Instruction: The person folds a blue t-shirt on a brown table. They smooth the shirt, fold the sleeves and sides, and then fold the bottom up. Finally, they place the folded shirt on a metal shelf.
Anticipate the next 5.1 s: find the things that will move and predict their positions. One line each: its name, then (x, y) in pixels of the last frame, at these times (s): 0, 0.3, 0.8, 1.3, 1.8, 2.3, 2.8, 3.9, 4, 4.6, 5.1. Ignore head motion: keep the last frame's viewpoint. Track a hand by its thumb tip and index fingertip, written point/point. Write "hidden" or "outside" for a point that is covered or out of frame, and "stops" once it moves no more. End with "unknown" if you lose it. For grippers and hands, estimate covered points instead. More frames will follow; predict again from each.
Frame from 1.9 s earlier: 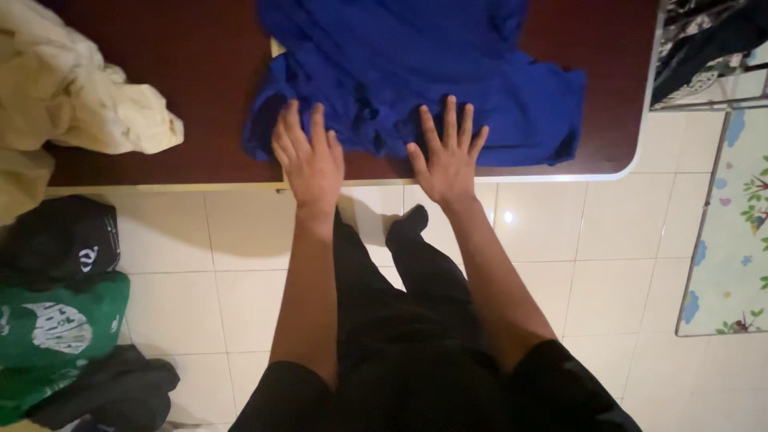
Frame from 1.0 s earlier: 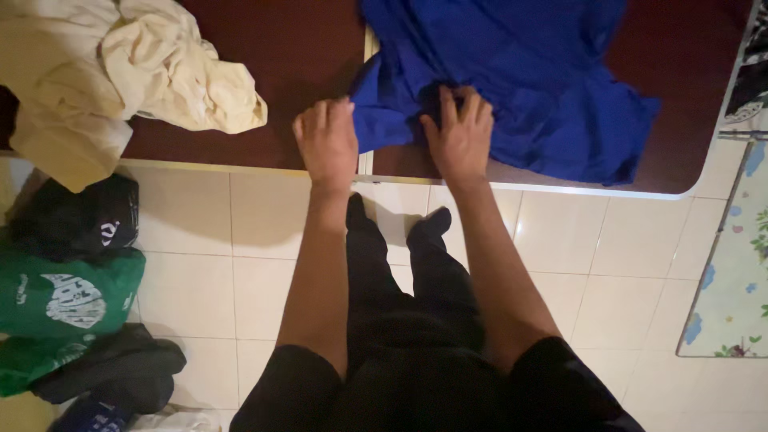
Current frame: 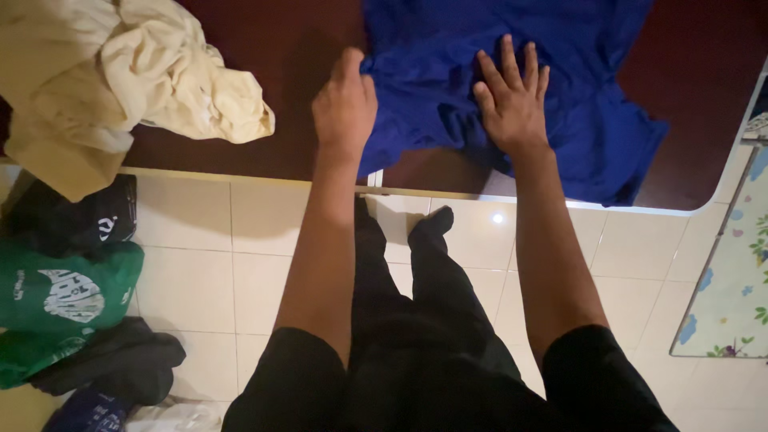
blue t-shirt: (502, 72) (503, 71) (508, 75) (510, 83) (501, 83) (500, 75) (488, 70) (482, 74) (485, 74) (489, 75) (493, 76)
left hand: (360, 74)/(357, 61) (383, 90)/(356, 71) (361, 145)/(367, 134) (363, 136)/(346, 112) (358, 148)/(350, 128) (350, 80)/(339, 89) (351, 101)/(335, 94) (337, 110)/(352, 80) (333, 107)/(348, 77) (378, 164)/(383, 153) (454, 162)/(447, 151)
right hand: (477, 88)/(482, 55) (466, 102)/(492, 46) (449, 143)/(466, 110) (471, 131)/(481, 113) (464, 151)/(474, 148) (421, 108)/(415, 93) (419, 116)/(420, 100) (471, 77)/(484, 36) (472, 77)/(486, 35) (509, 131)/(549, 91) (474, 180)/(487, 159)

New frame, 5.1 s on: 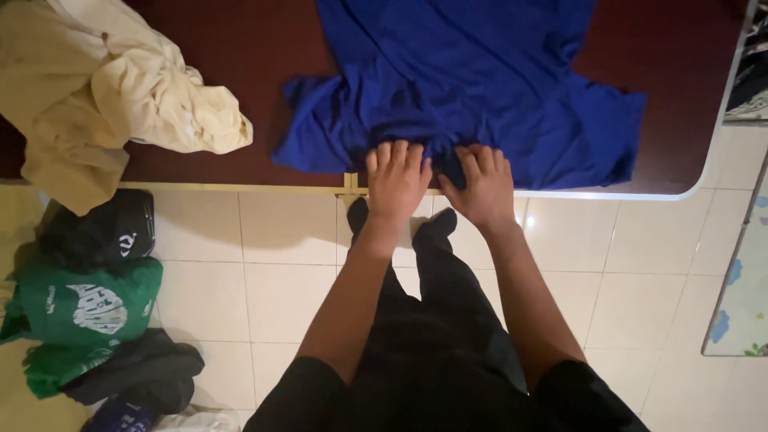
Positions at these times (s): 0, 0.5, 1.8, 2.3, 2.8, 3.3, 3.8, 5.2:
blue t-shirt: (456, 74) (448, 78) (437, 73) (439, 72) (440, 76) (446, 81) (440, 81) (441, 87)
left hand: (427, 160)/(418, 150) (415, 165)/(411, 159) (370, 133)/(360, 90) (423, 137)/(416, 91) (409, 152)/(411, 103) (436, 186)/(448, 166) (428, 174)/(436, 156) (394, 190)/(394, 175)
right hand: (449, 177)/(458, 155) (489, 166)/(495, 147) (496, 138)/(529, 96) (464, 120)/(485, 82) (537, 129)/(570, 99) (512, 161)/(529, 127) (492, 183)/(491, 165) (483, 183)/(481, 163)

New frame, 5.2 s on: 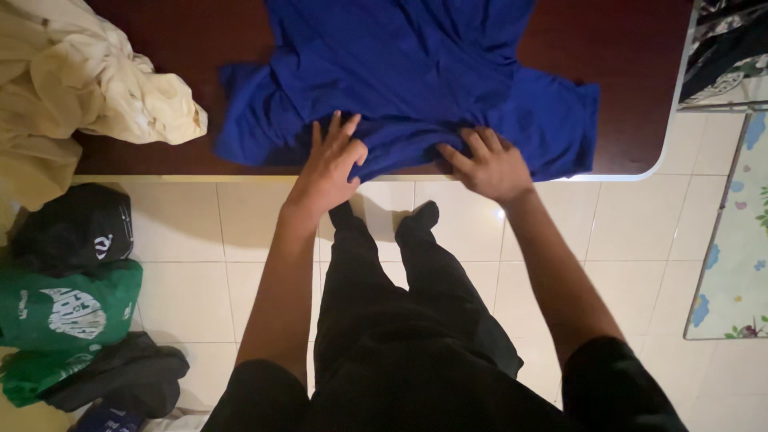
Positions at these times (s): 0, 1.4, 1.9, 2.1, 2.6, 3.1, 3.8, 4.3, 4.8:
blue t-shirt: (398, 70) (412, 52) (424, 35) (419, 32) (415, 32) (406, 39) (402, 41) (397, 43) (400, 49)
left hand: (358, 176)/(356, 160) (362, 68)/(350, 19) (367, 6)/outside outside (428, 102)/(417, 49) (417, 154)/(418, 79) (479, 118)/(473, 67) (406, 101)/(389, 61) (400, 108)/(386, 64)
right hand: (446, 166)/(442, 146) (476, 27)/outside outside outside (528, 89)/(562, 58) (546, 111)/(585, 85) (585, 129)/(599, 130) (569, 133)/(586, 138) (582, 116)/(603, 98)

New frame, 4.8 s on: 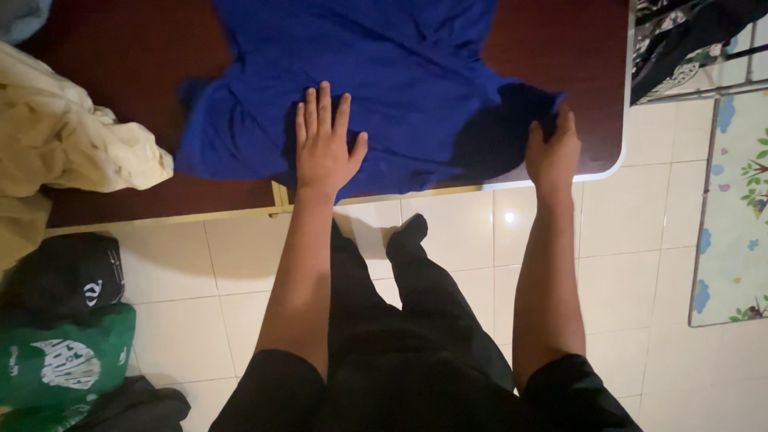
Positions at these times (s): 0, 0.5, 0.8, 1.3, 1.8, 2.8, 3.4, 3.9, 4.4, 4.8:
blue t-shirt: (358, 78) (348, 77) (343, 75) (349, 75) (345, 72) (355, 69) (366, 61) (366, 62) (363, 54) (371, 56)
left hand: (362, 134)/(344, 95) (341, 135)/(320, 94) (343, 134)/(330, 104) (377, 138)/(385, 121) (387, 153)/(374, 135) (357, 140)/(351, 104) (298, 141)/(262, 102) (240, 136)/(224, 105) (217, 129)/(184, 110) (239, 151)/(219, 151)
right hand: (539, 124)/(556, 104) (420, 124)/(425, 83) (367, 152)/(364, 125) (424, 155)/(430, 137) (428, 140)/(423, 121) (388, 107)/(402, 64) (413, 114)/(435, 72) (290, 116)/(281, 74) (299, 90)/(298, 54) (242, 110)/(223, 88)

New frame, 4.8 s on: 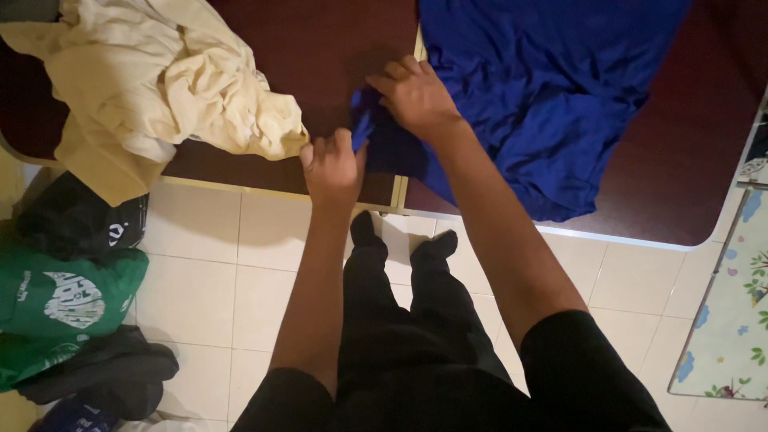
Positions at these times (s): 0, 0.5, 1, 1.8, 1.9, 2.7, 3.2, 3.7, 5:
blue t-shirt: (534, 90) (535, 92) (545, 92) (531, 91) (527, 90) (524, 77) (519, 82) (508, 88) (509, 96)
left hand: (365, 143)/(347, 138) (363, 148)/(345, 141) (480, 194)/(487, 172) (449, 133)/(449, 96) (442, 117)/(437, 97) (421, 99)/(414, 78) (447, 184)/(447, 139) (433, 100)/(430, 49) (417, 164)/(391, 124)
right hand: (381, 104)/(371, 79) (399, 80)/(395, 67) (518, 81)/(495, 80) (470, 146)/(512, 108) (475, 147)/(499, 116) (440, 168)/(454, 131) (512, 176)/(539, 146) (476, 173)/(524, 141) (562, 173)/(582, 135)

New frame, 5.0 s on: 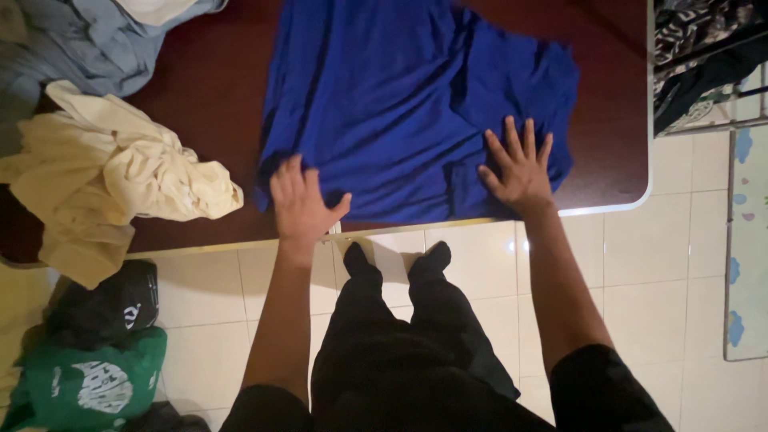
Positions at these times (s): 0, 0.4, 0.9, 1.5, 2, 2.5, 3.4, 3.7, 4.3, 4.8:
blue t-shirt: (408, 118) (407, 123) (402, 118) (405, 116) (403, 117) (402, 116) (396, 75) (401, 63) (409, 46) (402, 54)
left hand: (346, 196)/(312, 167) (342, 169)/(317, 127) (348, 183)/(319, 143) (343, 238)/(336, 206) (317, 217)/(313, 204) (296, 206)/(301, 199) (300, 89)/(286, 72) (305, 32)/(290, 16) (322, 3)/outside (349, 65)/(303, 2)
right hand: (480, 170)/(490, 132) (465, 182)/(482, 151) (473, 178)/(487, 137) (494, 202)/(491, 179) (502, 199)/(500, 182) (510, 197)/(505, 184) (523, 99)/(536, 89) (525, 48)/(539, 43) (483, 29)/(493, 1) (437, 60)/(461, 24)

